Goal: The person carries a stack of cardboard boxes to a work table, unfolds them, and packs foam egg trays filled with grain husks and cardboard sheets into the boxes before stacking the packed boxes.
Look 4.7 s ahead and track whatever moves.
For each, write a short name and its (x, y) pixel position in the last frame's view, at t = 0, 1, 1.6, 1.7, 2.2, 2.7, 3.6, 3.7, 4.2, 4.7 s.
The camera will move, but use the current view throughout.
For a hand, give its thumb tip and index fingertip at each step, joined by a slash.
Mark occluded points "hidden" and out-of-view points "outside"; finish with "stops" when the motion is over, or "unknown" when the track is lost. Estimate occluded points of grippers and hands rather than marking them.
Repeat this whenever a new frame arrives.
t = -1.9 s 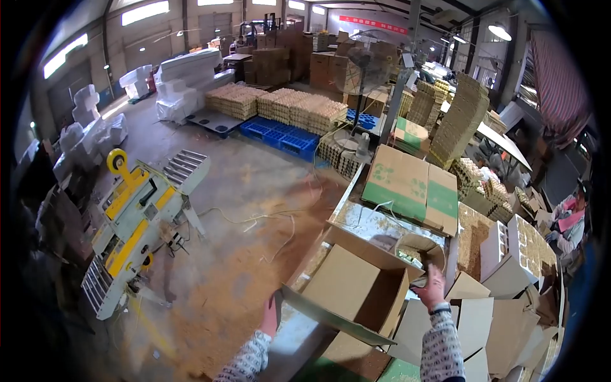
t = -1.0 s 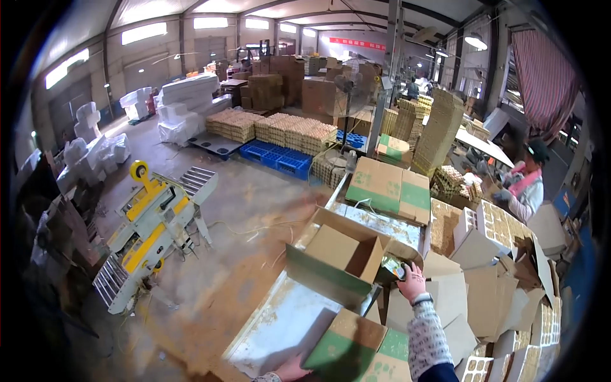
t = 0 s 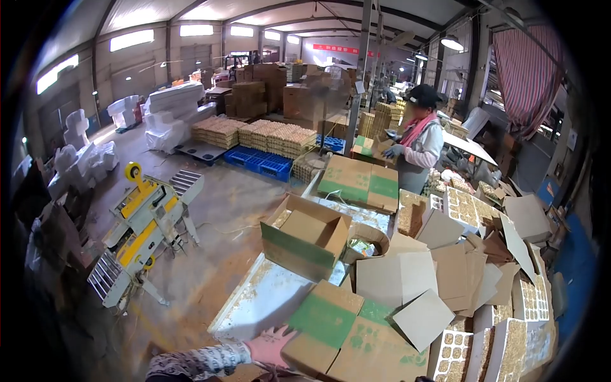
green and brown cardboard box: (353, 339) (340, 328) (346, 330) (345, 332) (351, 335) (350, 331) (293, 349) (283, 339) stops
white foam egg tray with husks: (451, 356) (451, 356) (451, 356) (451, 356) (451, 356) (449, 362) (377, 313) (367, 320) (375, 315) (370, 323)
left hand: (289, 366)/(296, 332) (312, 371)/(333, 358) (323, 321)/(310, 300) (323, 322)/(322, 310) (310, 302)/(304, 288) (306, 310)/(314, 293) (325, 293)/(330, 285) (316, 291)/(322, 283) (317, 297)/(319, 292) (320, 299)/(320, 290)
right hand: outside/(417, 380) (377, 347)/(373, 333) (412, 345)/(434, 318) (414, 354)/(434, 333) outside/(412, 373) outside (433, 349)/(434, 337) (418, 343)/(424, 323) (425, 322)/(431, 308) (415, 338)/(423, 319)

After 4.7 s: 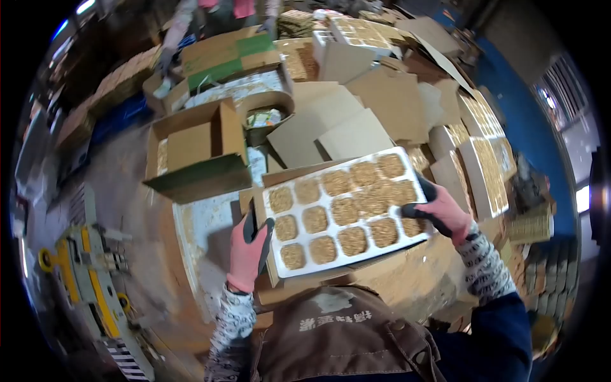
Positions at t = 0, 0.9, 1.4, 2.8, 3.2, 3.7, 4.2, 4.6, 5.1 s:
green and brown cardboard box: (329, 234) (310, 229) (336, 233) (340, 218) (340, 218) (340, 218) (340, 218) (339, 225) (332, 220)
white foam egg tray with husks: (344, 212) (333, 235) (333, 235) hidden hidden hidden hidden hidden hidden
white foam egg tray with husks: hidden (421, 195) (443, 172) (333, 221) (333, 221) (333, 221) hidden hidden hidden
flat cardboard sheet: (355, 137) (355, 137) (355, 137) (355, 137) (357, 149) (411, 117) (350, 208) (340, 228) (345, 224)
left hand: (266, 224)/(257, 211) (222, 234)/(211, 221) (262, 238)/(259, 216) (276, 123)/(262, 112) (270, 112)/(258, 106) (272, 94)/(262, 89) (279, 244)/(269, 208) (283, 246)/(255, 217) (299, 249)/(296, 225)
right hand: (412, 207)/(404, 177) (434, 227)/(444, 226) (492, 238)/(494, 223) (382, 137)/(375, 129) (361, 133)/(351, 118) (431, 130)/(426, 107) (370, 254)/(345, 246) (375, 234)/(358, 201) (405, 215)/(397, 194)

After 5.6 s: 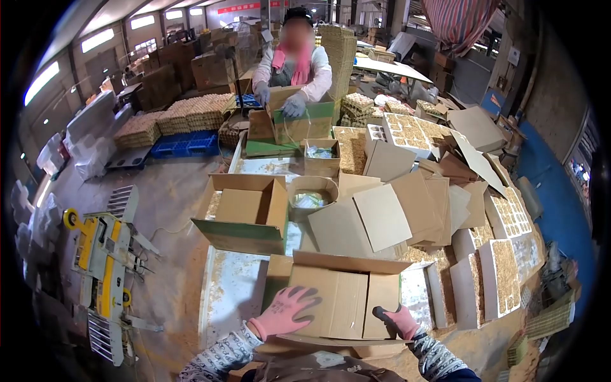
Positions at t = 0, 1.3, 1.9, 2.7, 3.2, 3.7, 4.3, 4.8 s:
green and brown cardboard box: (334, 301) (248, 173) (241, 189) (235, 186) stops
green and brown cardboard box: (332, 297) (332, 297) (332, 297) (334, 305) (367, 323) (319, 287) (312, 294) (322, 290)
flat cardboard sheet: (339, 304) (242, 174) (225, 180) stops
left hand: (311, 321)/(318, 300) (191, 168)/(200, 167) (187, 215)/(193, 211) (277, 374)/(274, 336) (304, 363)/(314, 342) (289, 380)/(302, 355) (295, 316)/(283, 293) (258, 292)/(259, 283)
right hand: (381, 308)/(382, 307) (299, 195)/(294, 183) (270, 188)/(295, 179) (432, 326)/(435, 316) (468, 303)/(479, 287) (353, 316)/(346, 302) (357, 314)/(351, 294) (376, 345)/(378, 327)

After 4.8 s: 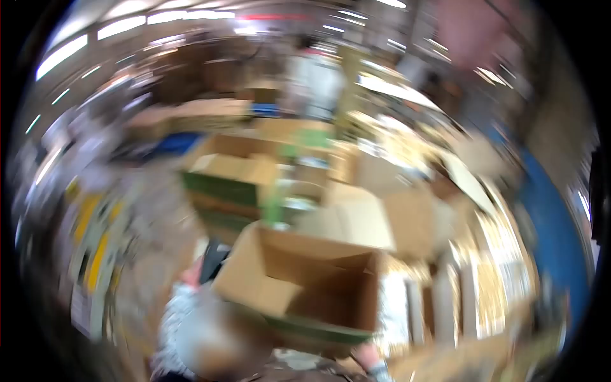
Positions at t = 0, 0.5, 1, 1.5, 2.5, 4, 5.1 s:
green and brown cardboard box: (301, 286) (311, 299) (314, 301) (289, 338) (331, 310) (293, 316) (332, 312)
white foam egg tray with husks: (485, 296) (482, 294) (454, 270) (333, 293) (307, 308) hidden hidden
white foam egg tray with husks: (449, 308) (449, 308) (449, 308) (449, 308) (449, 308) (382, 287) (328, 311)
left hand: (237, 270)/(240, 265) (252, 266)/(253, 248) (257, 268)/(256, 253) (263, 278)/(267, 268) (281, 292)/(281, 276) (281, 286)/(280, 268) (301, 213)/(303, 211)
right hand: (348, 348)/(352, 330) (494, 319)/(491, 324) (472, 311)/(479, 302) (390, 318)/(388, 307) (355, 316)/(358, 314) (454, 316)/(447, 306) (369, 310)/(389, 285)

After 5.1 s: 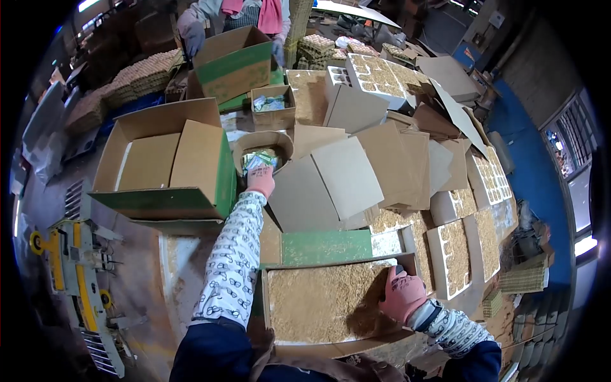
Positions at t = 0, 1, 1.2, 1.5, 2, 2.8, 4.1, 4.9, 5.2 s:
green and brown cardboard box: (339, 310) (339, 310) (339, 310) (339, 310) (325, 334) (338, 288) (152, 118) (134, 119) (134, 119)
green and brown cardboard box: (315, 246) (315, 246) (315, 246) (315, 246) (315, 246) (315, 246) (315, 246) (359, 323) (355, 326)
flat cardboard sheet: (347, 178) (347, 182) (349, 183) (348, 180) (315, 314) (349, 303) (101, 112) stops
small printed packet: hidden (258, 159) (307, 167) (359, 309) hidden hidden hidden hidden hidden
left hand: (268, 176)/(270, 171) (261, 156)/(255, 154) (307, 181)/(308, 161) (328, 317)/(339, 299) (268, 328)/(252, 304) (262, 308)/(256, 292) (105, 199)/(109, 190) outside/(282, 374) (295, 381)/(292, 348)
right hand: (380, 301)/(398, 267) (364, 209)/(379, 190) (358, 213)/(383, 186) (342, 229)/(351, 194) (391, 330)/(371, 331) (387, 297)/(385, 296) (179, 107)/(193, 84) (468, 278)/(463, 260) (458, 288)/(469, 267)

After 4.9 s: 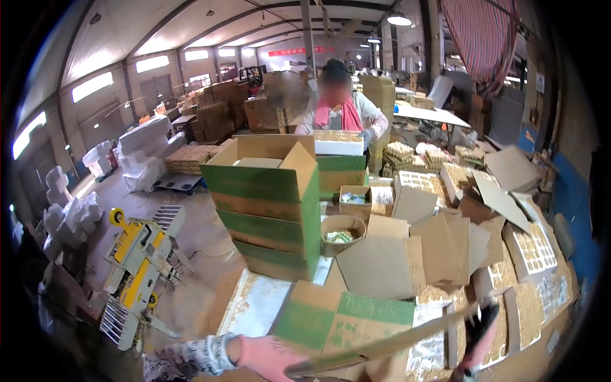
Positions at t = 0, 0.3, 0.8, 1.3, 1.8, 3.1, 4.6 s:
green and brown cardboard box: (382, 346) (380, 345) (384, 323) (378, 332) (382, 310) (348, 361) (385, 333)
white foam egg tray with husks: (492, 334) (492, 334) (492, 334) (492, 334) (492, 334) (388, 316) (366, 338)
left hand: (289, 380)/(307, 353) (316, 350)/(324, 332) (331, 353)/(352, 331) (347, 317)/(340, 292) (316, 296)/(322, 290) (325, 292)/(333, 291) (313, 315)/(315, 299)
right hand: (481, 314)/(480, 303) (466, 313)/(480, 301) (384, 339)/(386, 333) (430, 295)/(442, 276) (414, 368)/(424, 354) (439, 336)/(442, 318) (480, 348)/(488, 354)

